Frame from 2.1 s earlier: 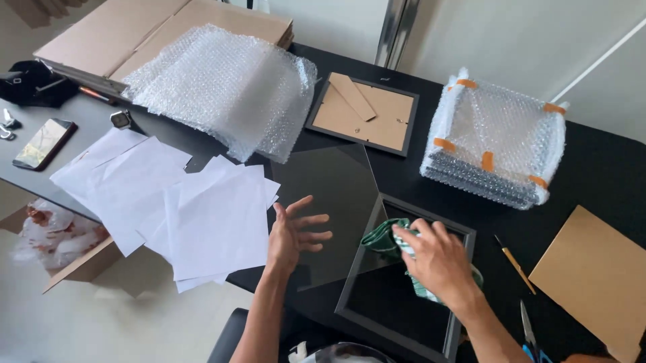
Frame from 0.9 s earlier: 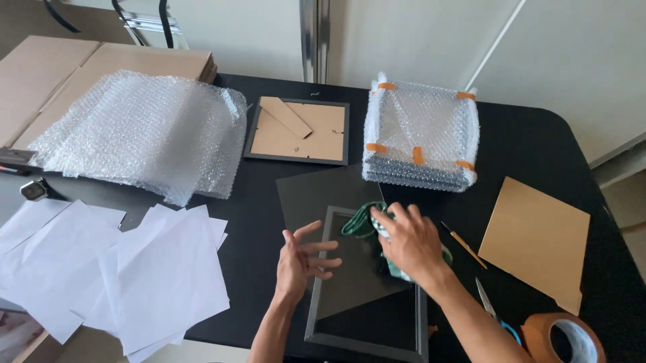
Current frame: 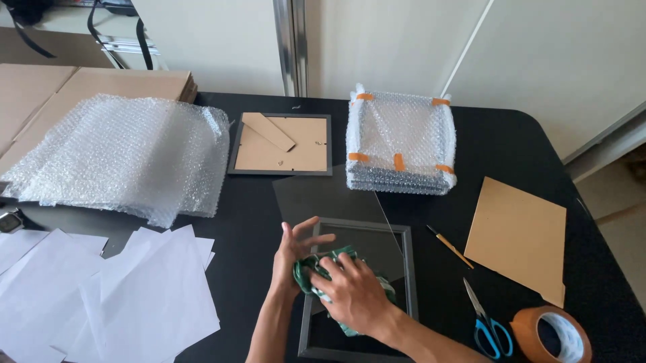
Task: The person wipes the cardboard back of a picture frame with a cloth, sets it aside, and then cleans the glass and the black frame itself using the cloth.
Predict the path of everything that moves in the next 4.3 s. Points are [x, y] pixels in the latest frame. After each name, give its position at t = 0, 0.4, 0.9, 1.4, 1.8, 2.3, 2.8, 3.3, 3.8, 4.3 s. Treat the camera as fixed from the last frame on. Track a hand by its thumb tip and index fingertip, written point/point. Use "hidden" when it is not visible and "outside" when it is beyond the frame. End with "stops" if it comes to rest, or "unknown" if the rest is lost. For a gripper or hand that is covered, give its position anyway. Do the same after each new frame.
clear glass pane: [341, 238] [331, 236] [347, 247] [350, 248] [335, 236] [346, 224] [348, 210] [335, 243] [351, 256] [359, 266]
green plaid cloth: [331, 279] [374, 267] [331, 259] [321, 246] [358, 286] [400, 265] [400, 272] [334, 304] [336, 268] [341, 225]
left hand: [280, 225]/[318, 220] [277, 226]/[310, 218] [280, 238]/[319, 218] [272, 240]/[326, 227] [298, 225]/[304, 207] [312, 224]/[315, 208] [307, 229]/[320, 204] [276, 229]/[316, 213] [288, 234]/[332, 220] [301, 238]/[338, 230]
right hand: [324, 295]/[310, 272] [374, 272]/[364, 246] [328, 265]/[315, 237] [312, 251]/[304, 229] [359, 292]/[346, 266] [399, 256]/[397, 240] [384, 278]/[382, 267] [347, 317]/[337, 288] [330, 302]/[329, 261] [345, 234]/[339, 211]

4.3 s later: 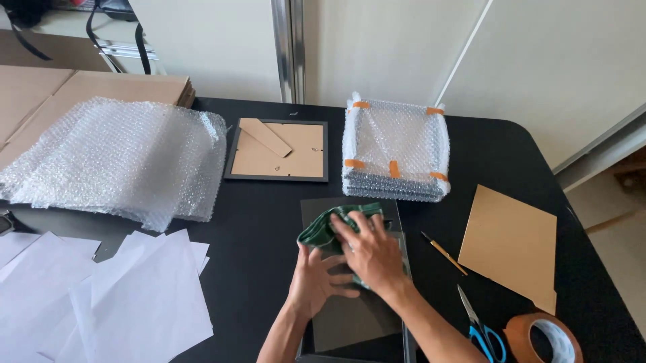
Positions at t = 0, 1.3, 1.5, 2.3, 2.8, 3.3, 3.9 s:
clear glass pane: [355, 270] [345, 268] [341, 264] [324, 242] [319, 233] [336, 251] [354, 269]
green plaid cloth: [338, 230] [309, 245] [325, 253] [358, 268] [347, 269] [343, 273] [339, 218]
left hand: [298, 242]/[335, 234] [289, 240]/[329, 234] [276, 241]/[318, 229] [264, 227]/[299, 211] [256, 224]/[290, 208] [277, 229]/[313, 219] [297, 235]/[332, 231]
right hand: [342, 239]/[336, 216] [306, 247]/[302, 229] [327, 252]/[319, 233] [359, 273]/[353, 253] [349, 269]/[342, 252] [347, 274]/[335, 255] [344, 211]/[340, 197]

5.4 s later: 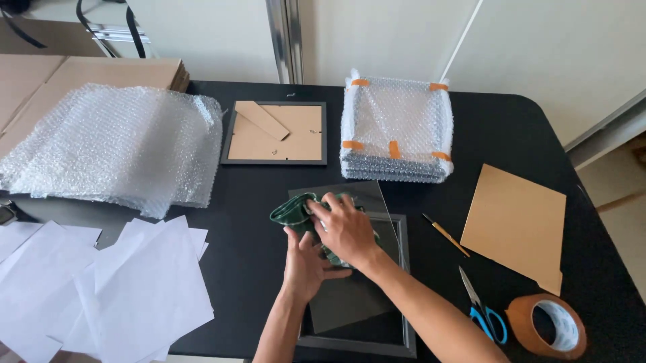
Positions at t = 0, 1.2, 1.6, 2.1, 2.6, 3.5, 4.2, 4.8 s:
clear glass pane: [349, 252] [337, 257] [343, 259] [313, 244] [305, 224] [389, 250] [538, 212] [521, 221]
green plaid cloth: [315, 218] [318, 214] [319, 214] [355, 249] [423, 250] [441, 261] stops
left hand: [291, 226]/[328, 220] [274, 231]/[312, 224] [276, 231]/[318, 222] [251, 222]/[290, 210] [243, 216]/[280, 195] [347, 212]/[376, 216] [469, 227]/[463, 220] [389, 224]/[385, 221]
right hand: [314, 219]/[311, 204] [317, 214]/[316, 198] [319, 215]/[315, 199] [357, 249]/[353, 229] [423, 244]/[426, 232] [446, 268]/[434, 259] [593, 247]/[580, 237] [562, 247]/[563, 249]

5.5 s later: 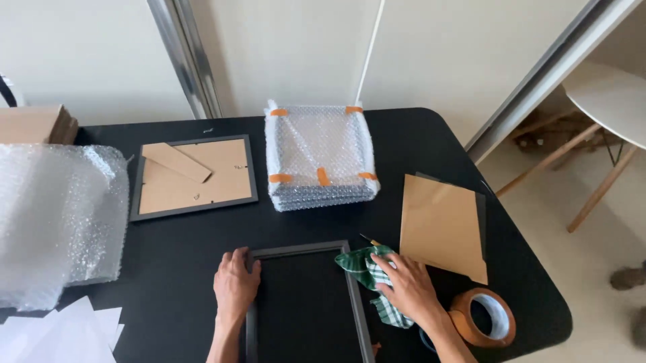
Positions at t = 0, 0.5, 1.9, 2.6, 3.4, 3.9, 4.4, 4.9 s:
green plaid cloth: [378, 280] [344, 255] [318, 273] [328, 271] [321, 259] [297, 260] [298, 272] [287, 261]
empty black picture frame: [305, 313] [303, 316] [317, 313] [318, 308] [311, 296] [301, 294] [307, 291] [312, 285]
left hand: [257, 264]/[245, 249] [250, 255]/[245, 245] [246, 257]/[243, 243] [251, 259]/[248, 244] [235, 259]/[234, 245] [221, 258]/[216, 242] [220, 259]/[223, 242] [225, 259]/[228, 241]
right hand: [379, 285]/[374, 258] [342, 244]/[339, 224] [319, 253]/[322, 229] [326, 256]/[335, 237] [317, 241]/[327, 221] [286, 238]/[290, 214] [287, 246]/[292, 228] [286, 239]/[293, 226]

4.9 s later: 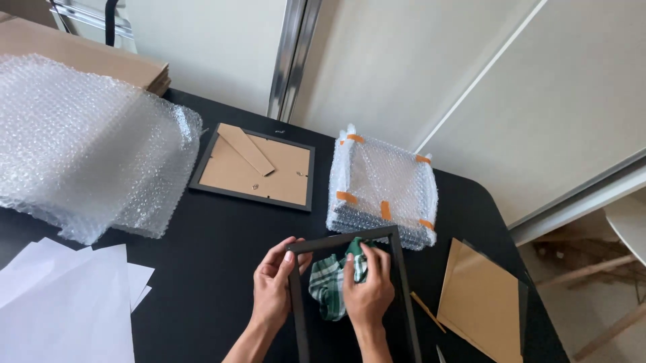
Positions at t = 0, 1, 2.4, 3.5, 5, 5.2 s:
green plaid cloth: [337, 278] [330, 295] [315, 294] [328, 325] [324, 258] [331, 289]
empty black picture frame: [353, 313] [356, 320] [356, 331] [351, 334] [359, 307] [348, 308]
left hand: [289, 254]/[292, 238] [292, 255]/[295, 240] [296, 258]/[300, 241] [285, 257]/[290, 240] [296, 246]/[303, 228] [280, 246]/[288, 227]
right hand: [353, 255]/[362, 245] [334, 276]/[337, 251] [305, 284]/[302, 257] [320, 303]/[312, 281] [315, 265]/[313, 239] [327, 274]/[323, 249]

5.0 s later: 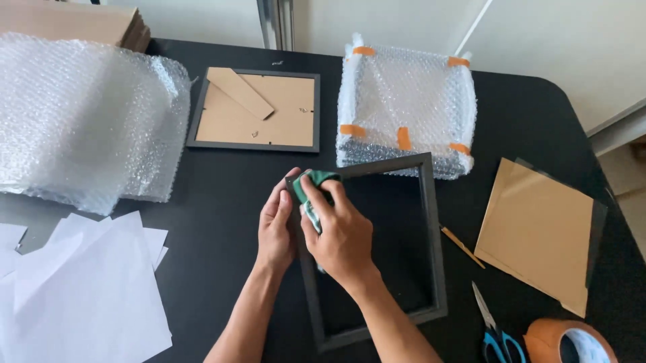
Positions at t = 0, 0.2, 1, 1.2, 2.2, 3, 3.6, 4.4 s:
green plaid cloth: [316, 204] [328, 236] [319, 228] [315, 231] [315, 199] [328, 286] [313, 255] [306, 211]
empty black picture frame: [367, 250] [354, 252] [371, 257] [369, 263] [381, 274] [363, 262] [367, 272] [371, 271]
left hand: [286, 193]/[296, 170] [269, 194]/[280, 172] [280, 200]/[289, 178] [280, 201]/[290, 179] [292, 206]/[302, 185] [276, 199]/[286, 174] [262, 203]/[297, 177] [262, 206]/[300, 181]
right hand: [307, 212]/[300, 184] [322, 220]/[315, 193] [315, 219]/[306, 196] [307, 225]/[297, 204] [310, 219]/[302, 193] [306, 273]/[290, 260] [300, 249]/[288, 231] [299, 229]/[286, 207]

